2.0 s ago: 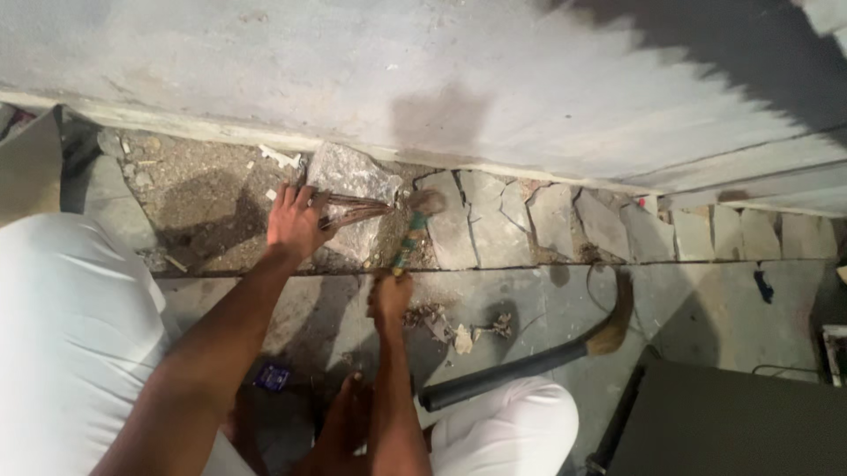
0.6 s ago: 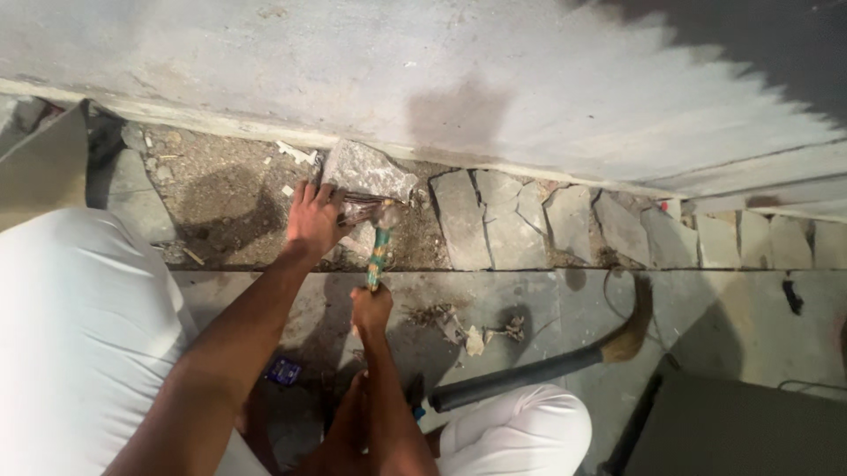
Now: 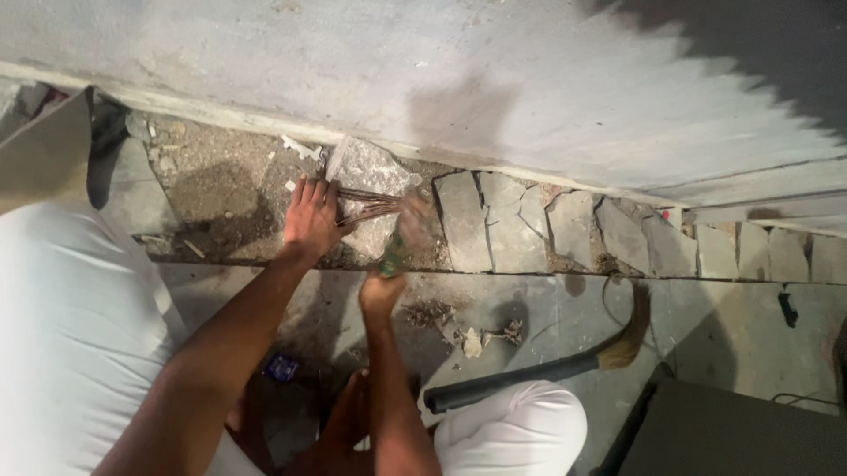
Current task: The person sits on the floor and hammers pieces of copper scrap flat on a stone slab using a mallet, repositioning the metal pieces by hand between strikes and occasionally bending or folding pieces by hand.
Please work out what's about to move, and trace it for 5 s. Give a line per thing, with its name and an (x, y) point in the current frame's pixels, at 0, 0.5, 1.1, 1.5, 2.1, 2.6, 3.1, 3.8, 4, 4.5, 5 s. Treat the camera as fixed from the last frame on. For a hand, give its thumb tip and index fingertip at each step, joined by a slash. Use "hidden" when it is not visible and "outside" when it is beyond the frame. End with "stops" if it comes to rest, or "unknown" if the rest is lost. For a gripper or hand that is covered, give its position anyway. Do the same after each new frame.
hammer with green-wrapped handle: (396, 251) (548, 239) (426, 219) (423, 250) (422, 280) (418, 280) (417, 278) (517, 240) (410, 228) (569, 228) (445, 213)
left hand: (356, 226)/(331, 177) (353, 225)/(341, 183) (355, 229)/(343, 187) (358, 229)/(346, 187) (368, 230)/(346, 227) (346, 205)/(346, 194) (358, 205)/(348, 181) (361, 214)/(356, 184) stops
right hand: (380, 249)/(389, 245) (451, 231)/(460, 237) (394, 260)/(397, 258) (400, 257)/(398, 262) (387, 296)/(386, 302) (384, 297)/(381, 301) (382, 295)/(381, 303) (463, 248)/(444, 252) (397, 237)/(386, 253) (508, 261)/(474, 260) (432, 234)/(410, 258)

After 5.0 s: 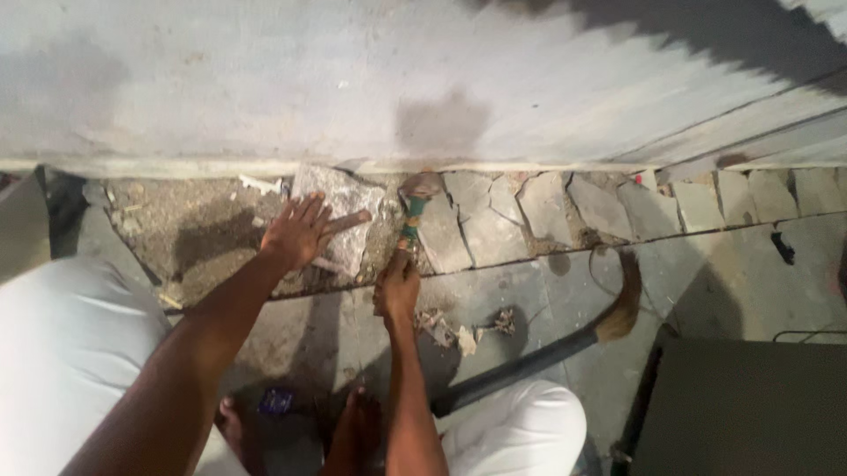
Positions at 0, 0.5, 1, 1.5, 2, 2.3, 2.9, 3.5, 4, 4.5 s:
hammer with green-wrapped handle: (412, 221) (371, 243) (501, 225) (424, 226) (361, 248) (433, 203) (407, 250) (365, 332) (362, 342) (364, 340)
bundle of folded copper strips: (335, 225) (333, 229) (335, 227) (335, 226) (332, 229) (336, 226) (338, 226) (328, 235) (305, 252) (307, 265)
left hand: (330, 239)/(328, 208) (334, 241)/(330, 209) (332, 239)/(329, 210) (332, 237)/(330, 206) (333, 241)/(330, 210) (331, 239)/(330, 209) (336, 237)/(334, 208) (309, 252)/(315, 234) (279, 194)/(323, 227) (283, 215)/(305, 221)
right hand: (402, 243)/(386, 271) (370, 253)/(362, 270) (448, 252)/(426, 250) (420, 249)/(395, 257) (354, 267)/(344, 290) (420, 238)/(399, 248) (404, 262)/(395, 297) (364, 352)/(375, 375) (374, 362)/(395, 367) (385, 361)/(402, 352)

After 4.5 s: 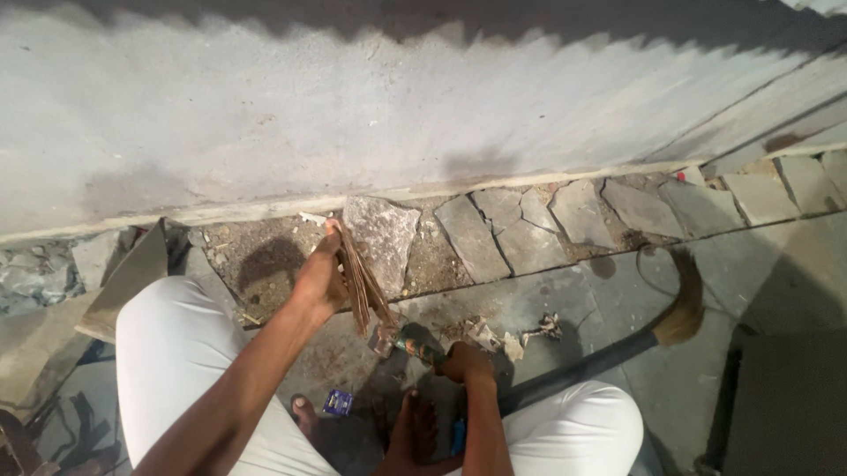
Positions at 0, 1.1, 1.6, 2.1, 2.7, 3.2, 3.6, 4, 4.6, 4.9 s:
hammer with green-wrapped handle: (414, 349) (416, 351) (418, 350) (434, 342) stops
bundle of folded copper strips: (357, 275) (354, 313) (359, 307) (361, 308) (372, 330) (373, 342) (371, 328) (362, 301) (410, 293) (410, 298)
left hand: (335, 234)/(353, 238) (363, 237)/(383, 267) (342, 239)/(362, 253) (348, 229)/(367, 254) (397, 273)/(392, 271) (388, 298)/(391, 290) (381, 268)/(381, 282) (352, 241)/(350, 253) (378, 253)/(366, 252) (381, 272)/(366, 266)
right hand: (436, 371)/(452, 363) (433, 376)/(447, 364) (429, 367)/(442, 356) (411, 300)/(373, 318) (395, 316)/(352, 336) (397, 330)/(357, 346) (387, 307)/(352, 334) (390, 316)/(388, 319) (448, 304)/(432, 302) (458, 295)/(443, 297)

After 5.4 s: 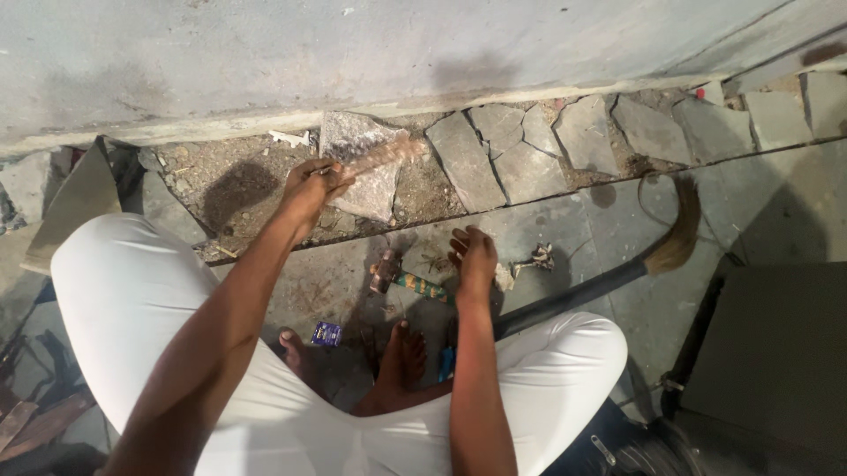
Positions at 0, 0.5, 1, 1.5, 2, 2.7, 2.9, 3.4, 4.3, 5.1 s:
hammer with green-wrapped handle: (418, 284) (418, 284) (418, 284) (418, 284) (407, 281) (401, 274) (384, 265) (400, 197) (394, 144) (372, 161)
bundle of folded copper strips: (371, 159) (359, 149) (354, 180) (357, 177) (362, 160) (370, 165) (372, 164) (370, 168) (369, 165) (368, 160)
left hand: (338, 167)/(343, 163) (326, 157)/(326, 152) (331, 185)/(314, 169) (327, 179)/(305, 175) (328, 158)/(326, 166) (349, 180)/(325, 177) (346, 183)/(328, 188) (344, 184)/(328, 182) (347, 181)/(323, 186) (349, 182)/(324, 190)
right hand: (476, 230)/(468, 226) (453, 223)/(448, 225) (433, 230)/(432, 229) (428, 238)/(431, 238) (406, 287)/(426, 274) (412, 294)/(431, 288) (392, 285)/(409, 290) (404, 239)/(399, 222) (407, 212)/(416, 199) (392, 182)/(390, 180)

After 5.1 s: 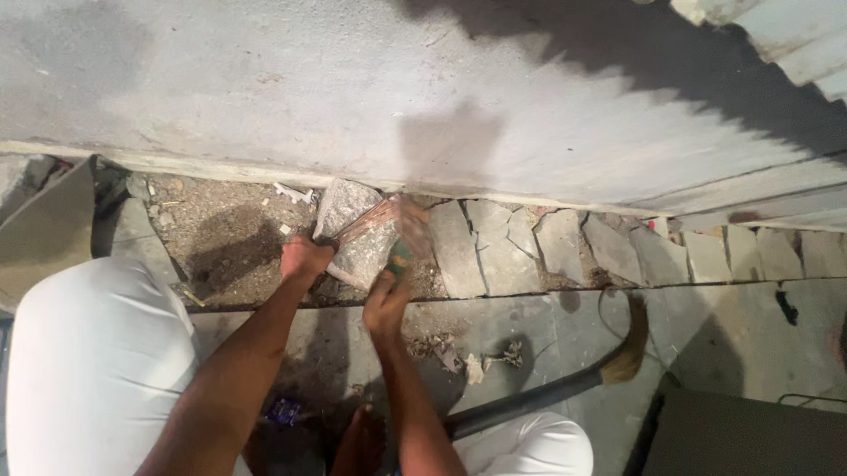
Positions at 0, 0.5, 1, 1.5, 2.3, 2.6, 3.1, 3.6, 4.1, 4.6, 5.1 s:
hammer with green-wrapped handle: (400, 257) (545, 235) (411, 203) (410, 285) (383, 302) (450, 285) (436, 279) (474, 268) (398, 260) (477, 283) (476, 235)
bundle of folded copper strips: (360, 225) (363, 228) (361, 234) (362, 246) (358, 248) (363, 252) (365, 246) stops
left hand: (337, 243)/(309, 245) (331, 242)/(308, 244) (337, 243)/(309, 244) (351, 239)/(314, 237) (354, 235)/(304, 229) (350, 240)/(308, 219) (338, 254)/(338, 238) (337, 258)/(336, 244) (336, 265)/(336, 243) (332, 276)/(328, 251) (337, 273)/(333, 249)
right hand: (389, 259)/(384, 254) (483, 252)/(466, 242) (399, 244)/(390, 255) (402, 287)/(391, 297) (375, 296)/(367, 323) (437, 304)/(416, 322) (428, 299)/(404, 315) (445, 307)/(425, 309) (391, 281)/(390, 305) (446, 292)/(424, 284) (461, 271)/(442, 285)

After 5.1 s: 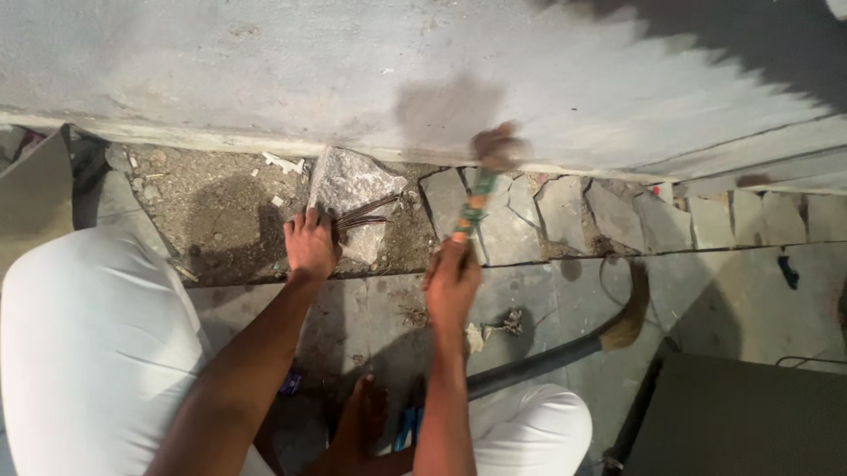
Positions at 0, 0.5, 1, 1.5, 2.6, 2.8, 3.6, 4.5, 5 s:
hammer with green-wrapped handle: (475, 202) (402, 218) (506, 244) (413, 257) (507, 268) (379, 238) (369, 236) (440, 379) (440, 379)
bundle of folded copper strips: (357, 214) (355, 220) (355, 219) (357, 218) (346, 207) (346, 207) (348, 209) (418, 239) (469, 247)
left hand: (334, 246)/(329, 221) (334, 252)/(326, 224) (330, 243)/(328, 224) (335, 252)/(330, 228) (328, 234)/(329, 205) (325, 245)/(326, 203) (329, 237)/(330, 203) (389, 259)/(382, 227) (313, 223)/(310, 219)
right hand: (460, 241)/(441, 255) (395, 240)/(388, 265) (473, 271)/(449, 265) (408, 274)/(390, 296) (459, 273)/(439, 265) (380, 253)/(373, 265) (372, 264)/(367, 293) (438, 258)/(406, 241) (479, 258)/(444, 235)

